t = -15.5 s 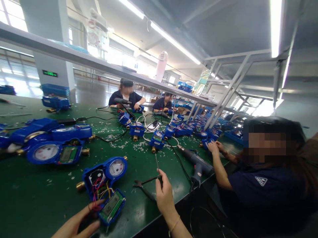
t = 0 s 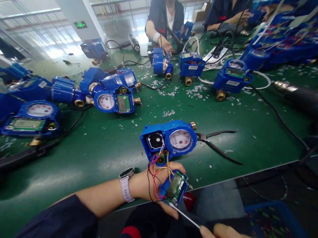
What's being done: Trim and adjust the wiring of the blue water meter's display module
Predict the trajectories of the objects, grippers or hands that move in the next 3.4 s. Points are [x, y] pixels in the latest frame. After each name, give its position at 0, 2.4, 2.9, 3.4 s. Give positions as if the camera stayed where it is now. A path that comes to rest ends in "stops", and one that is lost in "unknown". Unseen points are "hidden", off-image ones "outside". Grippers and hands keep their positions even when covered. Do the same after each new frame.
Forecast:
blue display module with green circuit board: [175, 188] [171, 163] [171, 163] [170, 167]

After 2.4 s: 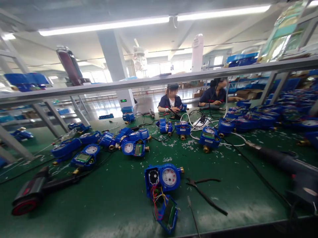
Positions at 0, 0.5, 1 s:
blue display module with green circuit board: [168, 214] [168, 214] [167, 221]

